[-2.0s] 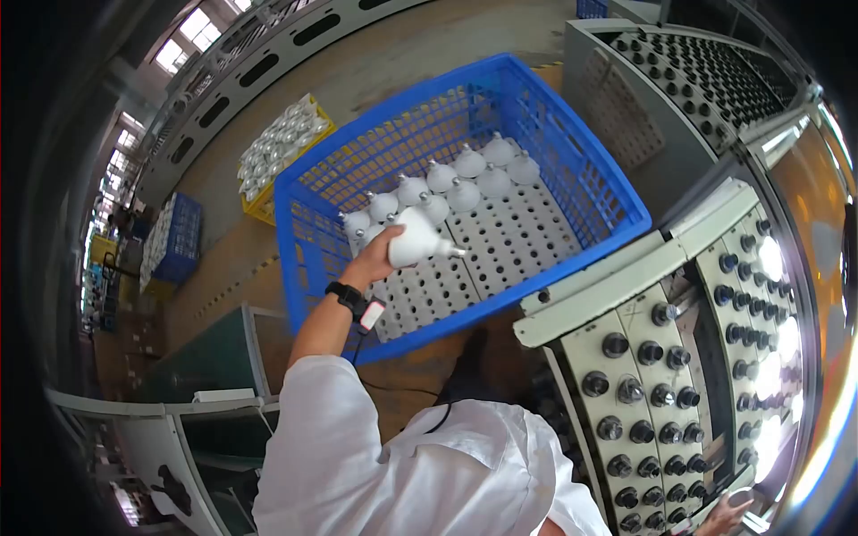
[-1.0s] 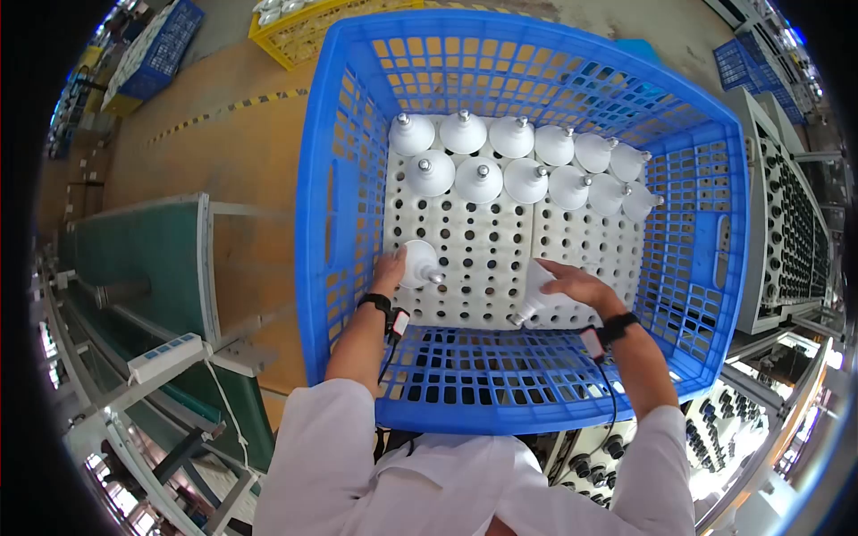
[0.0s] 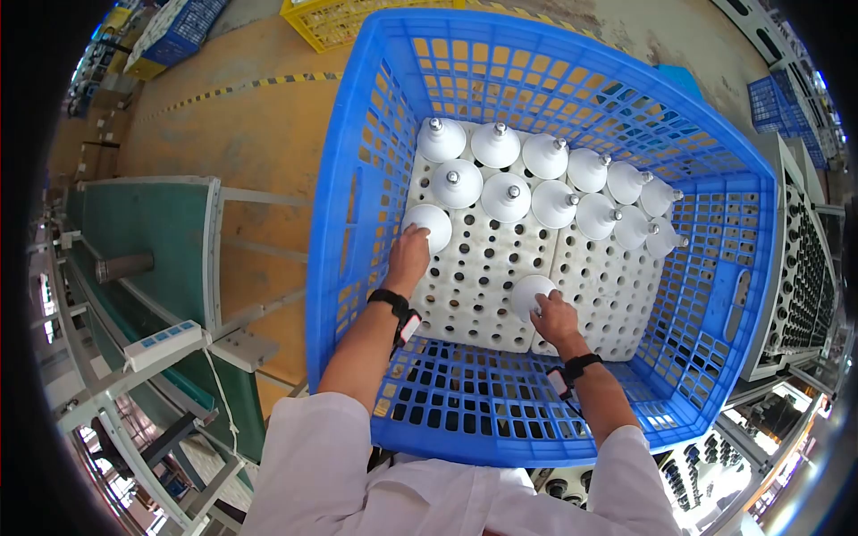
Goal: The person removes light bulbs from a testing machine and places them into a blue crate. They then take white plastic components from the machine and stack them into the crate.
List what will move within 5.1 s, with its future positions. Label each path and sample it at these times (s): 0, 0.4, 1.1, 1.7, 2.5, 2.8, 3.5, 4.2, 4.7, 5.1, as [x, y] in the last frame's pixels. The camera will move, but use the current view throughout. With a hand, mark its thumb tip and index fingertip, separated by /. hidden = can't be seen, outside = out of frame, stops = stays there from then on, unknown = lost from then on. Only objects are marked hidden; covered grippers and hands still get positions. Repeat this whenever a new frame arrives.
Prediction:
white light bulb: [534, 297] [476, 238] stops
white light bulb: hidden hidden hidden outside outside outside [627, 425] [493, 320] [471, 294] [497, 291]
white light bulb: hidden hidden hidden hidden outside outside outside [662, 400] [546, 307] [570, 306]
left hand: [422, 242]/[426, 235] [420, 231]/[418, 214] [443, 247]/[439, 225] outside/[669, 527] outside/[642, 534] outside [642, 414]/[630, 386] [493, 304]/[485, 301] [461, 305]/[461, 288] [495, 304]/[496, 293]
right hand: [532, 314]/[538, 296] [482, 257]/[487, 243] [534, 274]/[539, 250] outside outside outside outside [673, 410]/[678, 362] [553, 298]/[546, 288] [588, 318]/[595, 287]

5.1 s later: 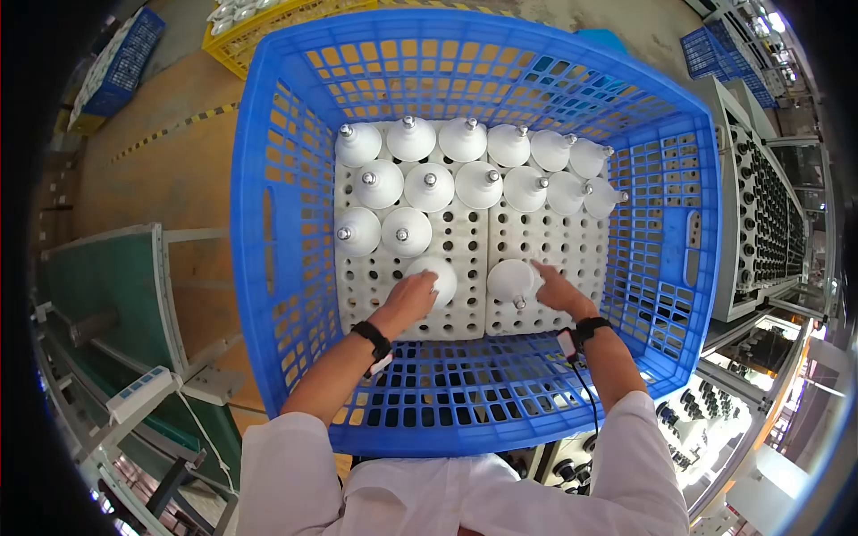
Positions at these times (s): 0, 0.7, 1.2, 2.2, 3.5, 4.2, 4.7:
white light bulb: [432, 281] [458, 225] stops
white light bulb: [513, 283] [506, 228] stops
white light bulb: hidden hidden [716, 471] [678, 444] [499, 372] [417, 304] [402, 289]
white light bulb: outside outside outside outside [687, 462] [497, 303] [522, 293]
left hand: [433, 294]/[432, 283] [467, 239]/[462, 219] [493, 257]/[496, 233] [661, 456]/[689, 438] [496, 336]/[494, 330] [412, 279]/[407, 289] [418, 312]/[389, 299]
right hand: [535, 291]/[536, 258] [515, 236]/[513, 223] [624, 348]/[643, 314] outside [685, 491]/[697, 447] [498, 298]/[497, 283] [522, 313]/[535, 285]

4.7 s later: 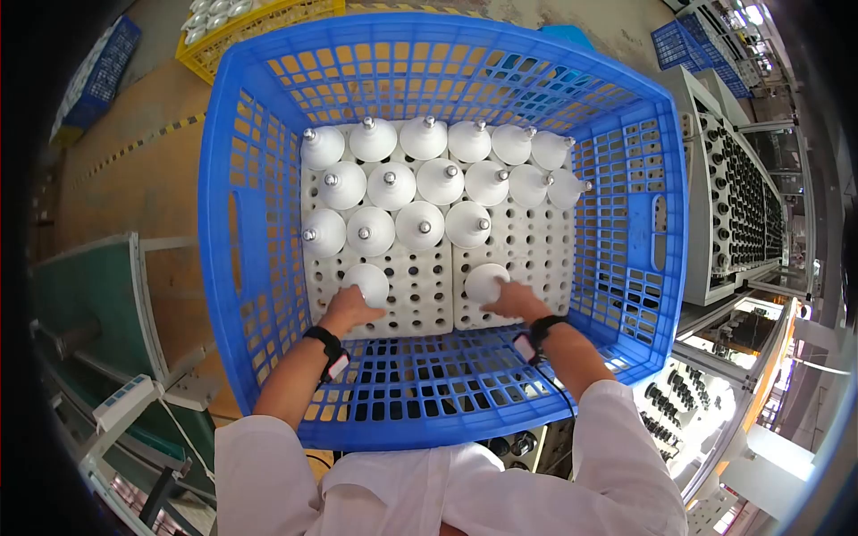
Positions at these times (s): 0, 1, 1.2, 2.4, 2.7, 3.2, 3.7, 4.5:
white light bulb: [365, 285] [484, 280] [565, 256] hidden hidden hidden hidden [550, 226]
white light bulb: [487, 285] [513, 223] stops
white light bulb: [607, 488] [607, 488] [607, 488] [607, 488] [607, 488] [603, 491] [617, 518] [447, 317]
white light bulb: hidden hidden hidden [604, 528] [600, 524] [598, 527] [597, 533] [633, 371]
left hand: [383, 308]/[355, 297] [473, 293]/[463, 283] [562, 266]/[552, 257] [645, 463]/[662, 449] [595, 515]/[628, 497] [587, 498]/[622, 491] [601, 525]/[634, 510] [454, 310]/[448, 303]
right hand: [488, 305]/[499, 277] [547, 266]/[552, 236] [620, 369]/[633, 342] [596, 520]/[604, 529] [598, 516]/[607, 525] [595, 522]/[607, 529] [594, 528]/[603, 535] [636, 394]/[650, 346]

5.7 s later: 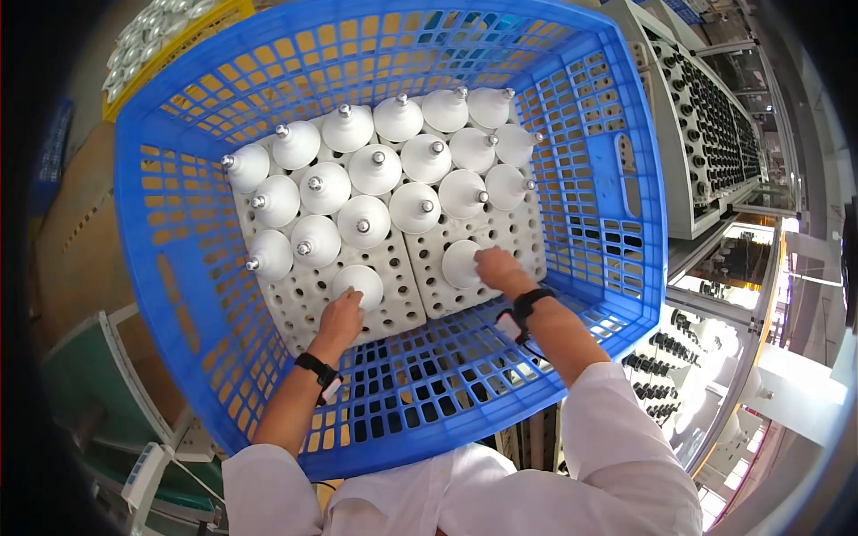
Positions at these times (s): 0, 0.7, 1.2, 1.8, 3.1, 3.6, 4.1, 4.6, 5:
white light bulb: [357, 287] [444, 277] [487, 231] hidden hidden hidden hidden hidden hidden
white light bulb: [464, 264] [531, 223] stops
white light bulb: hidden hidden hidden [670, 387] [673, 394] [660, 412] [657, 418] [652, 469] [712, 476]
left hand: [360, 312]/[357, 298] [438, 297]/[441, 280] [488, 240]/[491, 232] [659, 384]/[672, 364] [671, 419]/[676, 395] [650, 433]/[666, 413] [648, 434]/[673, 412] [665, 483]/[662, 460] [631, 480]/[633, 465]
right hand: [479, 268]/[482, 261] [550, 226]/[553, 214] [619, 403]/[629, 384] [629, 452]/[634, 455] [629, 461]/[639, 464] [631, 464]/[640, 466] [627, 461]/[638, 464] [650, 485]/[652, 475] [717, 484]/[717, 482]

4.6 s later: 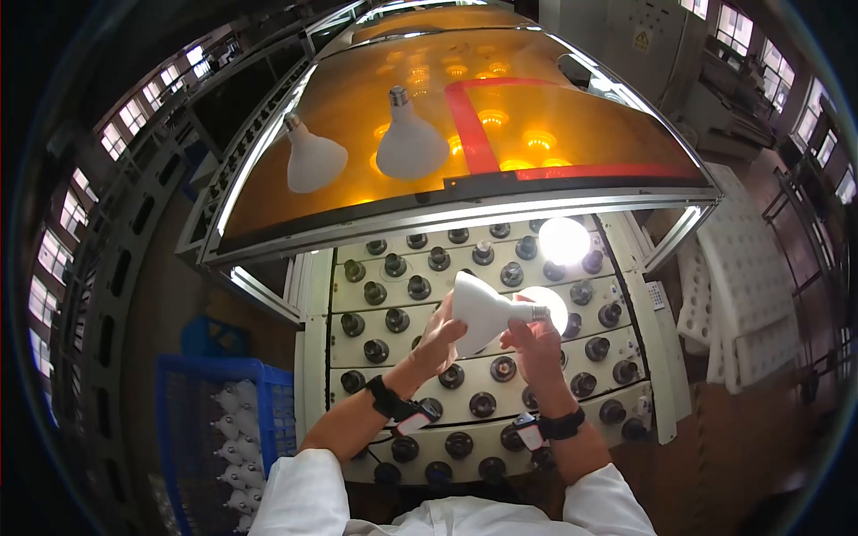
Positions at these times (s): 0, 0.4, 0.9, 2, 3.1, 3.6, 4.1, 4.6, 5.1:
white light bulb: [485, 312] [508, 122] [496, 132] stops
white light bulb: [542, 308] [542, 308] [537, 322] [213, 505] [317, 518] [298, 524] [291, 506] [289, 490] [286, 492]
white light bulb: [563, 240] [563, 240] [563, 240] [559, 244] [289, 477] [288, 466] stops
left hand: [464, 320]/[475, 287] [446, 396]/[449, 370] [533, 370]/[504, 305] [195, 507]/[205, 495] [291, 522]/[305, 524] [285, 529]/[285, 526] [283, 516]/[279, 513] [283, 497]/[279, 494] [276, 504]/[267, 498]
right hand: [513, 319]/[515, 298] [523, 91]/[536, 84] [588, 232]/[594, 218] [552, 261]/[557, 220] [263, 493]/[274, 481] [260, 470]/[262, 451] [274, 468]/[274, 463] [263, 474]/[258, 463] [239, 484]/[222, 471]

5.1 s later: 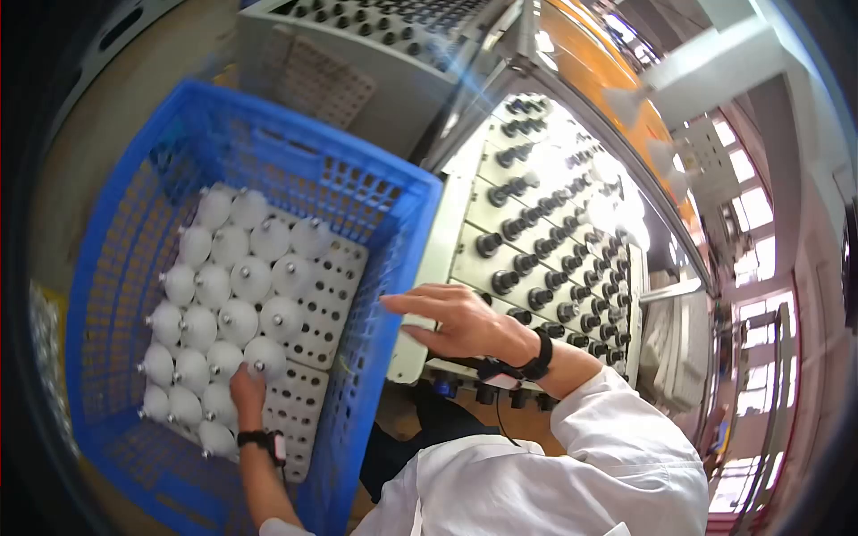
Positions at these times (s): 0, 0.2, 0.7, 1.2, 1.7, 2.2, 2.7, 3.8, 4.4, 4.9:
white light bulb: [547, 163] [547, 163] [547, 163] [552, 179] [604, 182] [297, 378] [270, 421] [255, 404] [240, 426] [240, 426]
white light bulb: [602, 213] [602, 213] [604, 213] [611, 220] [604, 219] [612, 211] [530, 259] [420, 329] [256, 443] [244, 452]
left hand: [258, 374]/[241, 362] [213, 364]/[204, 357] [563, 236]/[549, 192] [564, 198]/[548, 167] [603, 204]/[586, 169] [264, 392]/[277, 350] [248, 408]/[263, 402] [248, 399]/[254, 407] [293, 466]/[244, 437] [251, 453]/[250, 454]
right hand: [411, 326]/[390, 295] [554, 269]/[563, 248] [588, 218]/[602, 208] [599, 223]/[606, 215] [589, 227]/[605, 210] [603, 217]/[615, 198] [560, 263]/[541, 233] [460, 342]/[432, 283] [274, 430]/[256, 407] [299, 379]/[290, 352]

